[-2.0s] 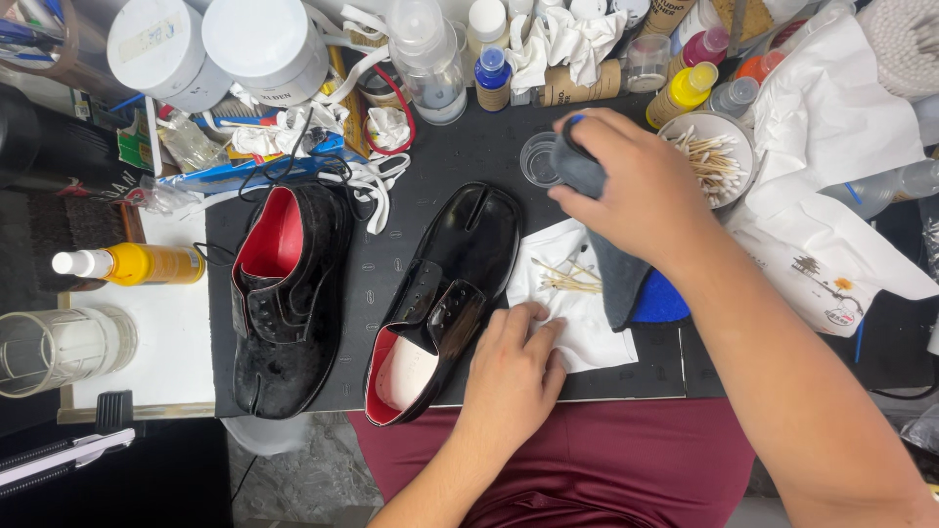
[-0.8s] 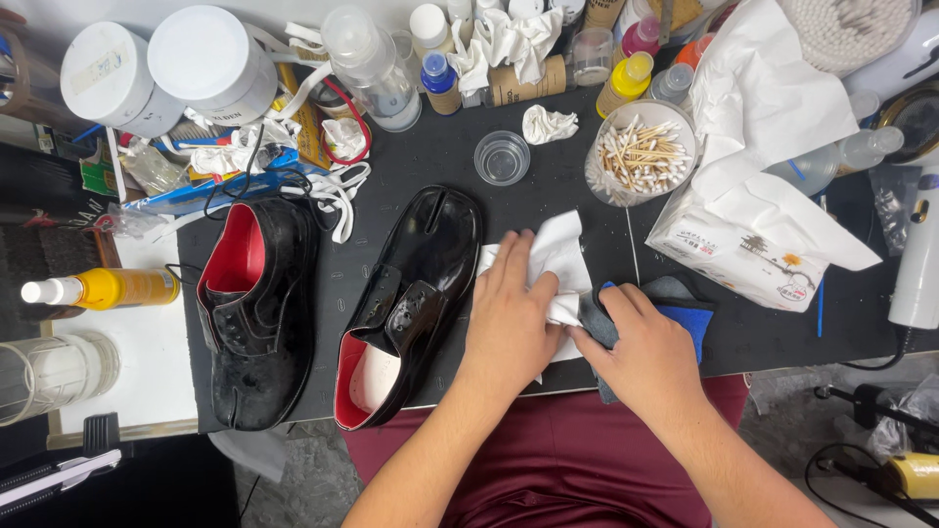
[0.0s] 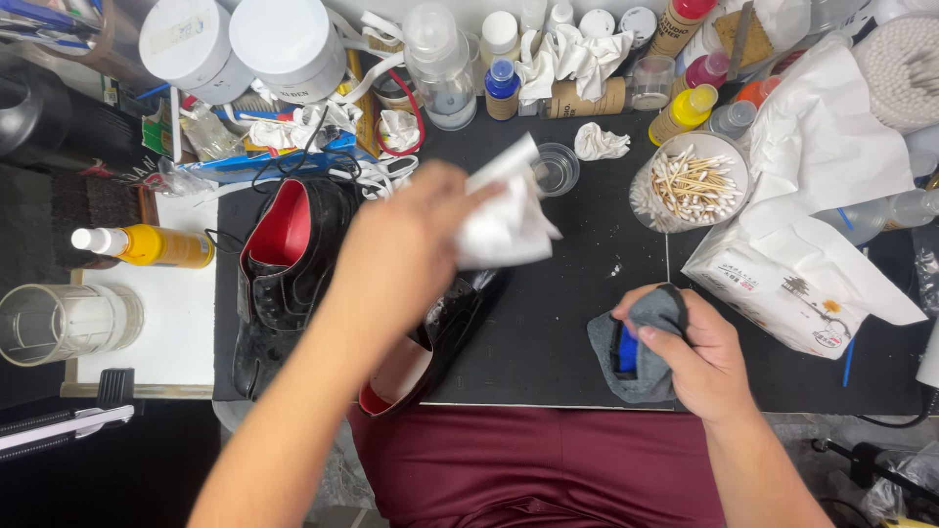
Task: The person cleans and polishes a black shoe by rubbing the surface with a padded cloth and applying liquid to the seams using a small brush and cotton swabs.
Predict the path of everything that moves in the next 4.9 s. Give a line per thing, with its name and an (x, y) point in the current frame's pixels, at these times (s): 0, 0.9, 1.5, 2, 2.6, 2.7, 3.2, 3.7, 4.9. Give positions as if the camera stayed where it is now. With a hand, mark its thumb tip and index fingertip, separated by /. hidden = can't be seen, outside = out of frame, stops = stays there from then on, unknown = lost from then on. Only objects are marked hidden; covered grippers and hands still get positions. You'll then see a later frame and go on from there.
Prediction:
glossy black split-toe shoe without laces: (448, 315) (448, 315) (448, 315) (444, 288) (458, 312) (461, 313) (463, 311) (464, 315) (456, 310)
gray and blue polishing cloth: (634, 346) (596, 296) (602, 280) (574, 264) (587, 277) (561, 289) (594, 299) (586, 313) (568, 336)
white tissue with used cotton swabs: (503, 213) (460, 149) (437, 145) stops
left hand: (442, 238)/(495, 193) (448, 168)/(461, 141) (416, 186)/(427, 162) (424, 334)/(390, 284) (393, 345)/(407, 298) (393, 346)/(409, 297) (392, 346)/(416, 283) (393, 348)/(413, 279) (382, 351)/(387, 295)
right hand: (644, 333)/(635, 316) (608, 270)/(587, 250) (609, 237)/(610, 216) (563, 190)/(557, 176) (578, 231)/(572, 214) (556, 268)/(547, 250) (535, 289)/(533, 270) (522, 326)/(519, 293) (515, 355)/(500, 321)

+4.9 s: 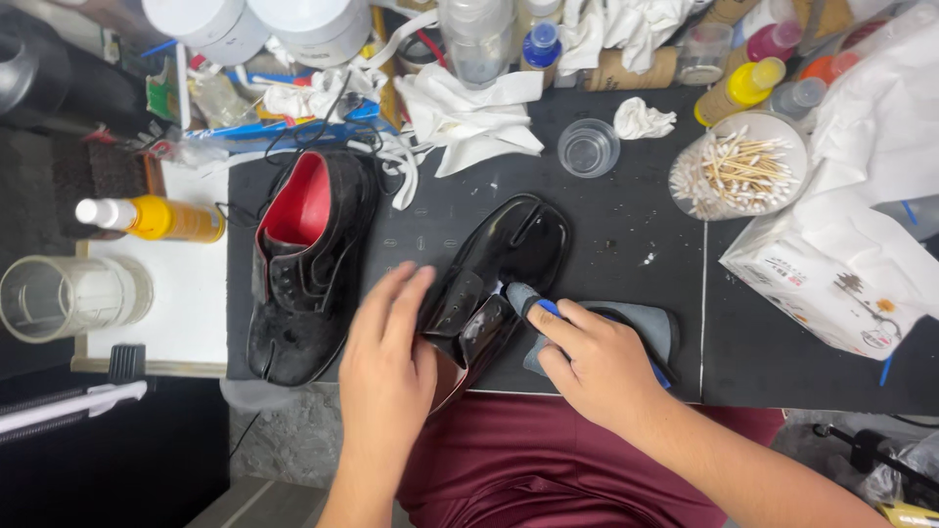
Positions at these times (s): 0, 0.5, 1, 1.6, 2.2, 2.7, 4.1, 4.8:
glossy black split-toe shoe without laces: (487, 298) (481, 283) (475, 290) (482, 273) (484, 277) (480, 270) (464, 290) (479, 279)
gray and blue polishing cloth: (605, 330) (609, 329) (596, 328) (511, 326) (530, 319) (546, 324) (513, 314) (505, 348)
left hand: (410, 340)/(418, 283) (470, 357)/(446, 367) (438, 329)/(432, 315) (440, 320)/(441, 348) (447, 326)/(451, 342) (432, 315)/(430, 350) (352, 376)/(427, 296) (379, 424)/(441, 318)
right hand: (546, 347)/(532, 311) (546, 355)/(540, 319) (551, 347)/(541, 314) (530, 354)/(518, 329) (545, 331)/(536, 302) (538, 348)/(525, 332) (521, 338)/(501, 294) (516, 378)/(504, 338)

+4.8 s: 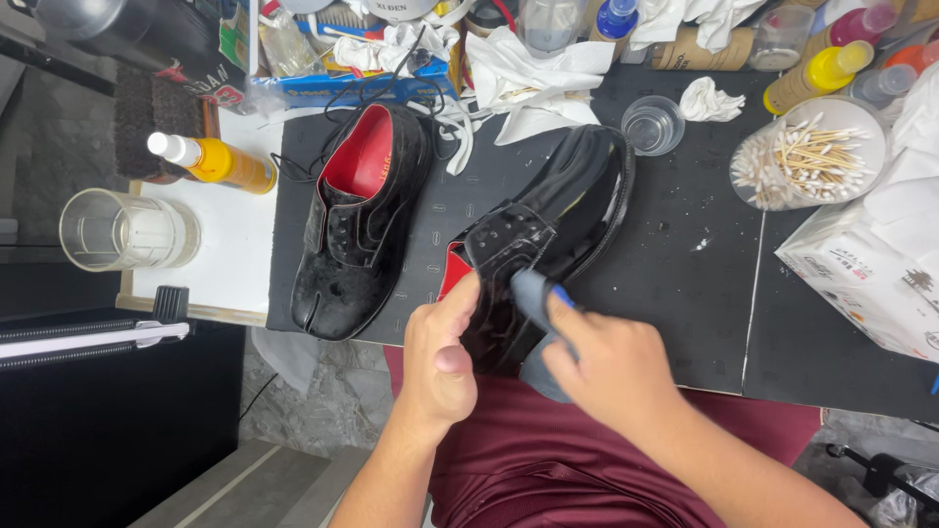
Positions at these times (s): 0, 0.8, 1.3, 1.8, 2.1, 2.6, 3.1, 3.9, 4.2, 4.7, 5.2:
glossy black split-toe shoe without laces: (531, 243) (558, 245) (567, 241) (576, 254) (573, 245) (551, 246) (542, 241) (566, 282) (557, 272) (552, 270) (515, 270)
gray and blue polishing cloth: (543, 320) (561, 341) (583, 344) (600, 351) (556, 341) (538, 330) (549, 334) (593, 380) (585, 354) (569, 363) (632, 282)
left hand: (439, 362)/(488, 279) (553, 395)/(528, 315) (583, 418)/(539, 313) (649, 445)/(568, 319) (583, 396)/(536, 271) (434, 360)/(497, 255) (522, 357)/(442, 318) (546, 398)/(500, 342) (532, 380)/(479, 319) (529, 376)/(459, 295) (496, 374)/(409, 302)
right hand: (551, 350)/(543, 310) (564, 360)/(547, 273) (596, 341)/(566, 269) (612, 351)/(579, 278) (569, 370)/(556, 326) (553, 358)/(533, 331) (562, 355)/(546, 293) (604, 405)/(596, 381) (595, 378)/(588, 355) (581, 387)/(552, 388) (633, 275)/(635, 206)

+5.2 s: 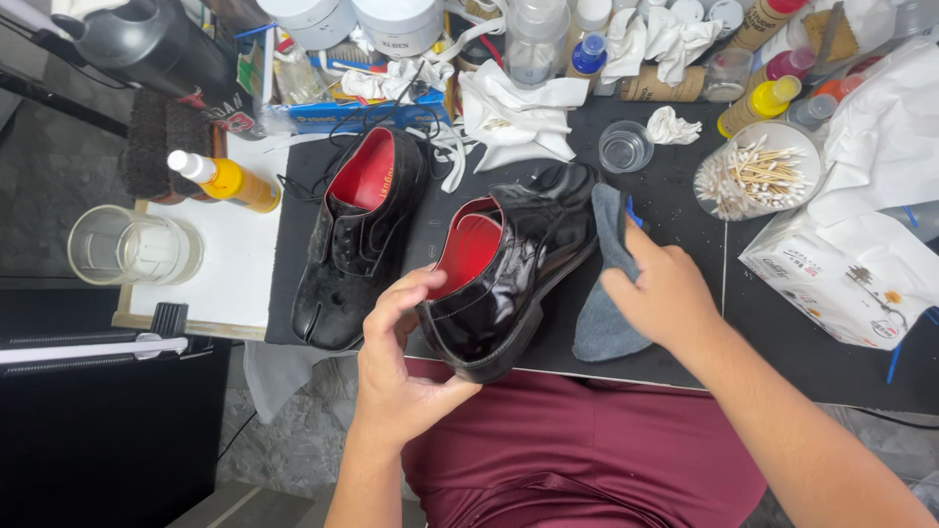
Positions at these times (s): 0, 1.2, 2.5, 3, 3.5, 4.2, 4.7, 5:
glossy black split-toe shoe without laces: (509, 264) (511, 289) (513, 278) (512, 284) (511, 281) (511, 288) (515, 286) (513, 295)
gray and blue polishing cloth: (610, 286) (577, 339) (511, 357) (605, 319) (614, 337) (614, 345) (642, 306) (624, 304)
left hand: (493, 361)/(419, 288) (422, 351)/(422, 331) (485, 325)/(485, 290) (483, 342)/(501, 318) (495, 362)/(520, 346) (489, 367)/(514, 344) (417, 334)/(401, 295) (445, 365)/(418, 330)
right hand: (610, 279)/(609, 220) (579, 336)/(567, 275) (521, 373)/(509, 320) (613, 313)/(608, 254) (617, 316)/(605, 271) (599, 311)/(565, 263) (651, 288)/(652, 220) (627, 287)/(614, 229)

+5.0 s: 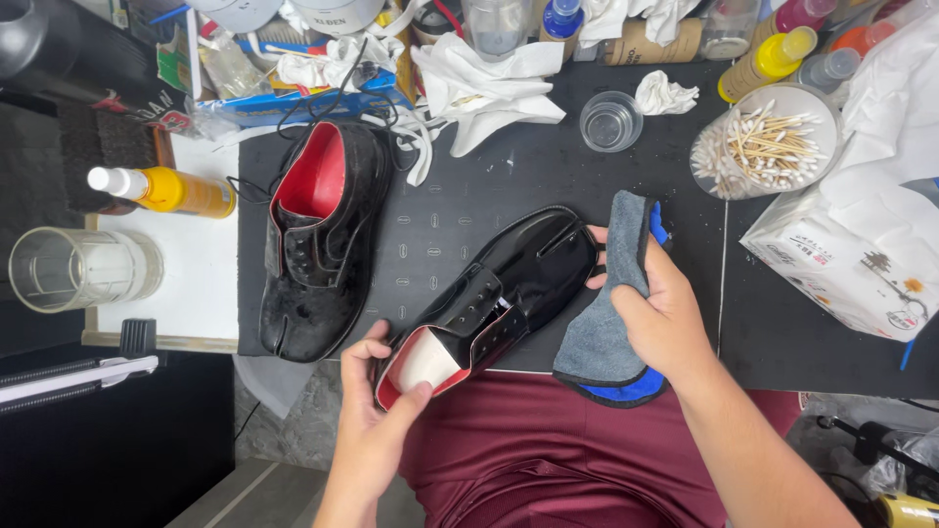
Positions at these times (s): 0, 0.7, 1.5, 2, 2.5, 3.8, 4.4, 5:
glossy black split-toe shoe without laces: (490, 304) (472, 292) (492, 276) (492, 274) (495, 271) (498, 235) (501, 227) (501, 264)
gray and blue polishing cloth: (613, 308) (607, 291) (701, 300) (656, 243) (654, 239) (602, 328) (611, 295) (620, 287)
left hand: (420, 383)/(388, 346) (407, 411)/(360, 318) (424, 354)/(402, 296) (439, 313)/(417, 304) (458, 293)/(453, 281) (459, 275)/(454, 242) (461, 272)/(454, 241) (456, 298)/(457, 264)
right hand: (616, 288)/(600, 222) (617, 267)/(604, 188) (707, 241)/(697, 225) (637, 153)/(630, 117) (634, 150)/(629, 118) (535, 363)/(500, 343) (536, 338)/(494, 307) (538, 326)/(493, 297)

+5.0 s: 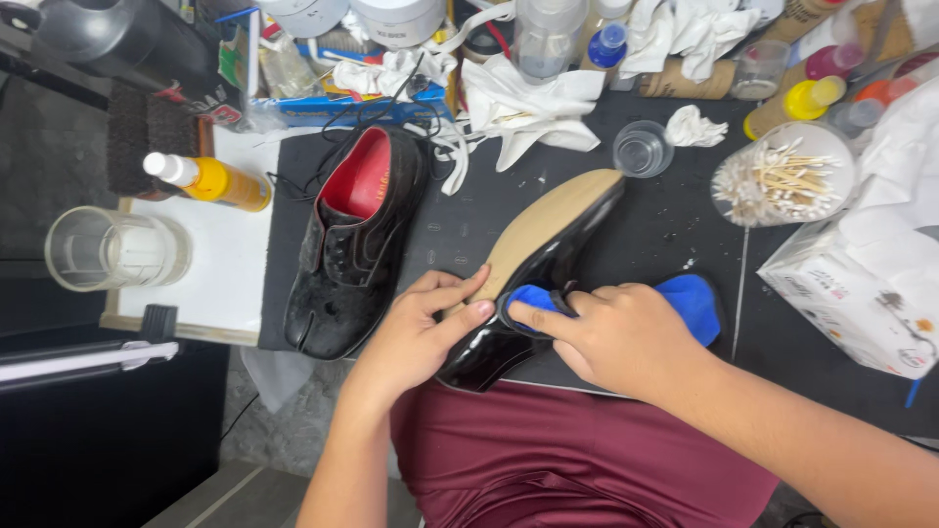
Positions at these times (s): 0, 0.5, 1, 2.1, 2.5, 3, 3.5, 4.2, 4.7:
glossy black split-toe shoe without laces: (528, 274) (519, 281) (521, 275) (513, 266) (503, 257) (500, 256) (504, 258) (516, 254) (513, 249)
gray and blue polishing cloth: (646, 304) (580, 269) (603, 247) (587, 244) (582, 238) (570, 227) (570, 272) (603, 349) (565, 361)
left hand: (484, 304)/(484, 272) (477, 300)/(483, 272) (471, 293)/(477, 265) (461, 285)/(469, 262) (444, 278)/(459, 261) (442, 272)/(455, 258) (454, 280)/(467, 262) stops
right hand: (561, 337)/(519, 306) (580, 300)/(556, 267) (586, 262)/(574, 217) (569, 260)/(562, 199) (570, 249)/(553, 203) (555, 242)/(533, 209) (569, 296)/(538, 290) (550, 363)/(523, 335) (535, 389)/(509, 350)

